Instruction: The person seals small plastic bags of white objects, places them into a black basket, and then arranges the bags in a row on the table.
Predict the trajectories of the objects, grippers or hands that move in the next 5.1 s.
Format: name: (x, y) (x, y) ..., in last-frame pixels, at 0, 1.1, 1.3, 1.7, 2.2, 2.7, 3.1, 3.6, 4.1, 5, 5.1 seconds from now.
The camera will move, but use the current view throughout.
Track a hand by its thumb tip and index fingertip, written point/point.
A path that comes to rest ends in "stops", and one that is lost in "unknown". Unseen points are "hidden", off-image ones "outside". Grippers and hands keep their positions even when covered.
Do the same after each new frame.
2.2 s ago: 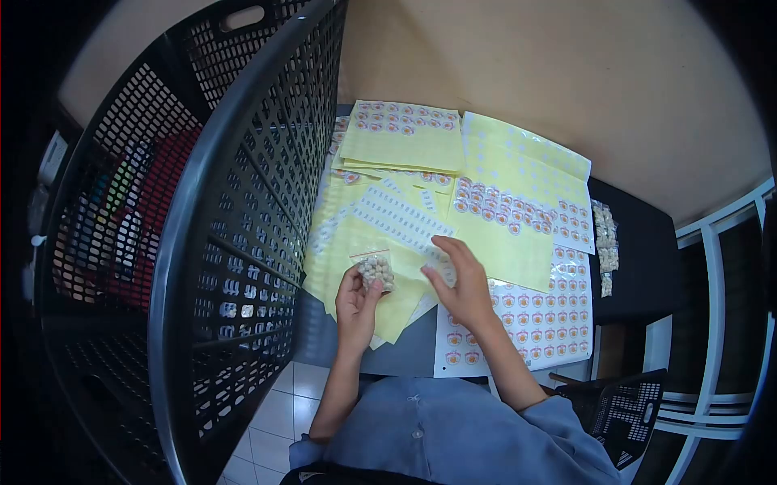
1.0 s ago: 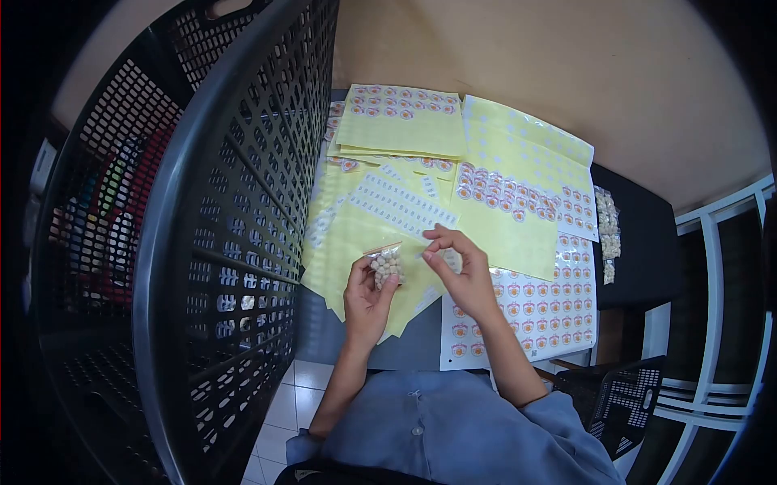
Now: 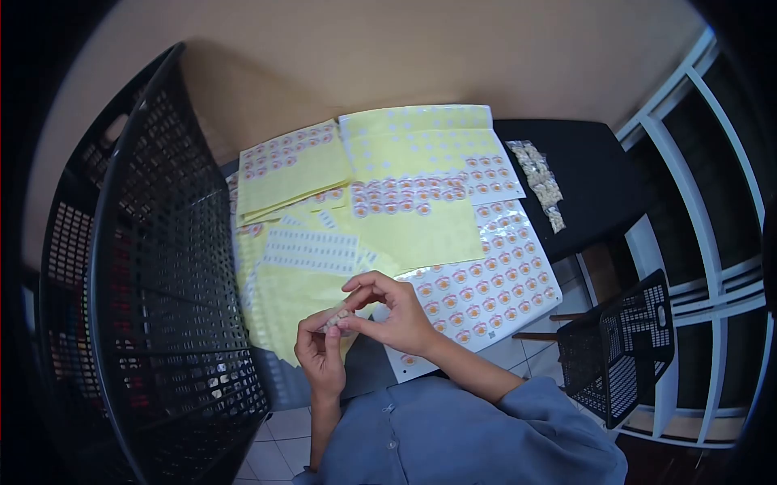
small clear bag of white pieces: (339, 321) (565, 215) stops
small clear bag of white pieces: hidden hidden hidden (213, 393) (213, 393) (199, 386) (189, 380) hidden (443, 294) (359, 286) (351, 286)
left hand: (334, 327)/(330, 314) (326, 340)/(302, 327) (321, 364)/(288, 358) (319, 423)/(306, 417) (247, 467)/(236, 462) (257, 460)/(239, 439) (253, 461)/(232, 443) (321, 456)/(314, 433) (428, 308)/(406, 276) (381, 285)/(359, 254) (373, 284)/(351, 252)
right hand: (345, 323)/(347, 291) (569, 198)/(575, 195) (578, 162)/(584, 157) outside (110, 385)/(104, 376) (231, 399)/(209, 382) (196, 378)/(188, 373) unknown

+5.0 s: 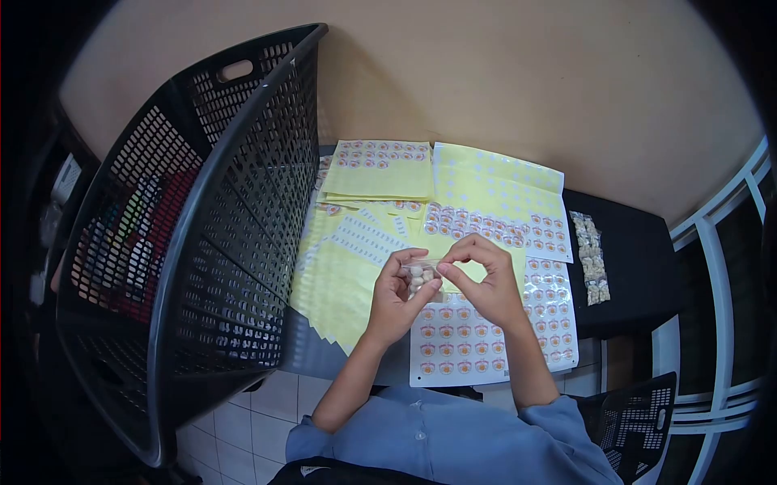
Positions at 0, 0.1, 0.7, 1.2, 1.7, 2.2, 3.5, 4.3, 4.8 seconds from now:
small clear bag of white pieces: (421, 279) (415, 277) (393, 284) (398, 289) (411, 273) (412, 280) (389, 284) (362, 221) (359, 236)
left hand: (437, 286)/(428, 256) (432, 283)/(423, 251) (395, 279)/(395, 272) (392, 276)/(392, 270) (410, 284)/(399, 257) (408, 269)/(404, 257) (378, 271)/(379, 271) (340, 209)/(348, 208) (336, 218)/(346, 213)
right hand: (443, 269)/(447, 265) (434, 269)/(438, 267) (408, 271)/(410, 269) (407, 277)/(414, 259) (421, 262)/(431, 238) (419, 266)/(422, 255) (405, 272)/(402, 269) (384, 223)/(388, 214) (394, 292)/(406, 268)

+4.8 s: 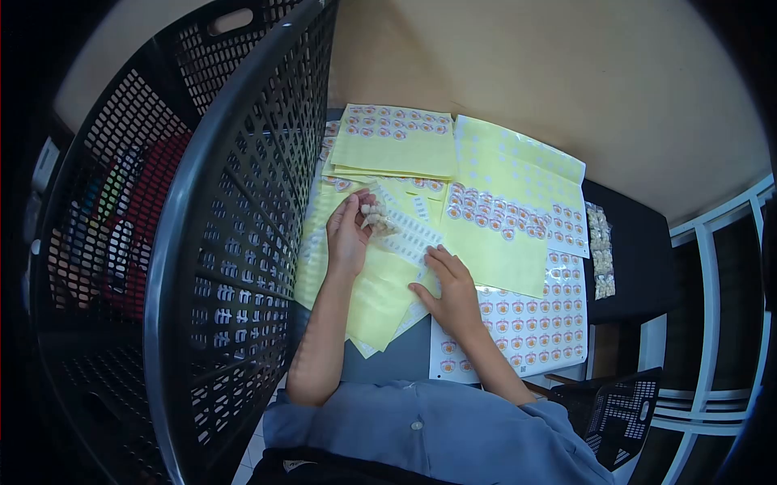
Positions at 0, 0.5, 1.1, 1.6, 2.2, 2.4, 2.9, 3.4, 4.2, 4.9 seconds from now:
small clear bag of white pieces: (378, 219) (387, 223) (403, 231) (402, 232) (411, 244) (437, 264) (629, 274) (619, 232) (609, 220) (609, 220)
left hand: (350, 198)/(362, 191) (363, 202)/(377, 196) (384, 208)/(396, 205) (387, 210)/(398, 207) (414, 230)/(404, 198) (439, 250)/(429, 213) (450, 268)/(446, 252) (379, 331)/(371, 312) (364, 349)/(345, 337) (281, 416)/(268, 403)
right hand: (417, 286)/(430, 259) (419, 280)/(424, 270) (416, 216)/(418, 213) (410, 216)/(414, 213) (428, 228)/(456, 207) (456, 252)/(480, 227) (630, 275)/(636, 273) (621, 226)/(624, 225) (641, 204)/(644, 204) unknown

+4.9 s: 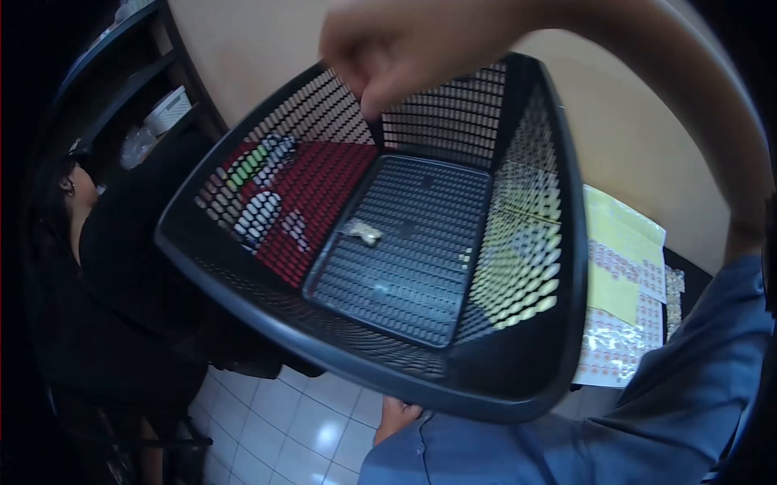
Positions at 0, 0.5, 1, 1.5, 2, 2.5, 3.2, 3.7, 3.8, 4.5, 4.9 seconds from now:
small clear bag of white pieces: (362, 230) (362, 230) (356, 231) (329, 95) (598, 100) (607, 273) (597, 285) (602, 288) (603, 288) (605, 277) (602, 284)
left hand: (427, 392)/(418, 378) (357, 380)/(345, 366) (383, 369)/(369, 350) (387, 378)/(386, 359) (470, 399)/(477, 379) (595, 270)/(587, 257) (597, 272)/(595, 271) (600, 276)/(599, 275) stops
right hand: (350, 86)/(336, 66) (362, 215)/(355, 205) (359, 240)/(357, 218) (320, 91)/(320, 78) (594, 101)/(589, 73) (613, 272)/(607, 255) (604, 274)/(602, 273) (608, 276)/(609, 275) (610, 275)/(610, 274) (614, 274)/(614, 272) (607, 276)/(608, 275)

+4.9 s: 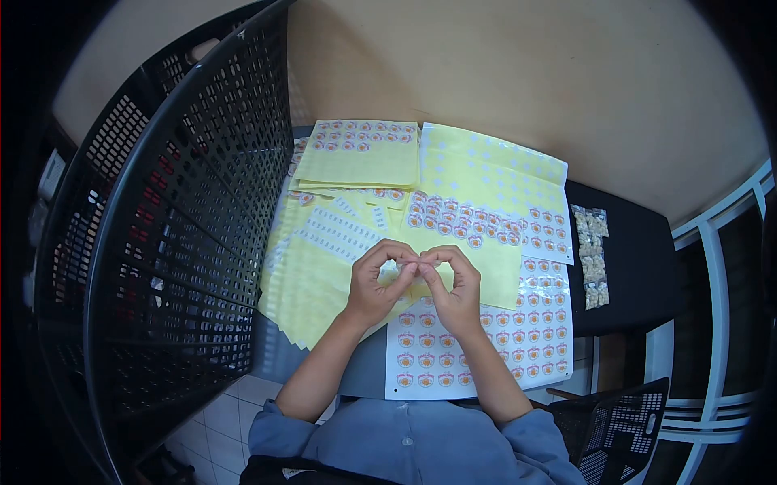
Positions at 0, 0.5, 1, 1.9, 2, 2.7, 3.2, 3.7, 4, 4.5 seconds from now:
small clear bag of white pieces: (418, 278) (418, 271) (419, 272) (418, 269) (417, 269) (318, 223) (266, 262) (274, 254) (310, 246) (397, 250)
left hand: (414, 266)/(412, 262) (414, 262)/(411, 239) (414, 264)/(388, 215) (411, 259)/(387, 218) (406, 257)/(384, 217) (295, 213)/(276, 197) (241, 238)/(250, 212) (247, 235)/(261, 205) (285, 217)/(296, 196) (379, 234)/(382, 239)
right hand: (422, 266)/(426, 263) (426, 262)/(426, 256) (428, 261)/(427, 256) (429, 260)/(429, 257) (432, 260)/(430, 256) (368, 269)/(374, 238) (380, 286)/(390, 256) (382, 283)/(384, 271) (386, 272)/(387, 266) (409, 257)/(412, 254)

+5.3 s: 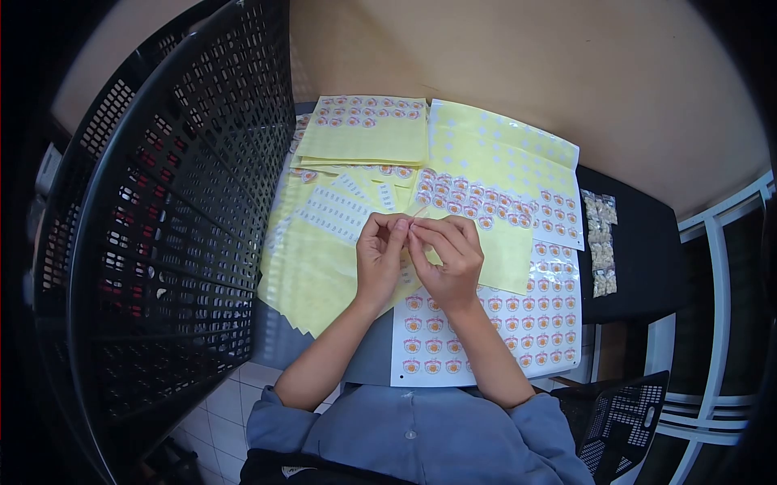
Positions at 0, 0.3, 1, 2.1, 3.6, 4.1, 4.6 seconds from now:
small clear bag of white pieces: (413, 228) (411, 234) (608, 220) (617, 231) hidden hidden hidden
left hand: (402, 221)/(404, 225) (391, 216)/(397, 220) (379, 217)/(395, 213) (434, 269)/(430, 263) unknown
right hand: (418, 236)/(420, 229) (409, 242)/(414, 221) (593, 225)/(623, 213) (629, 223)/(638, 217) unknown

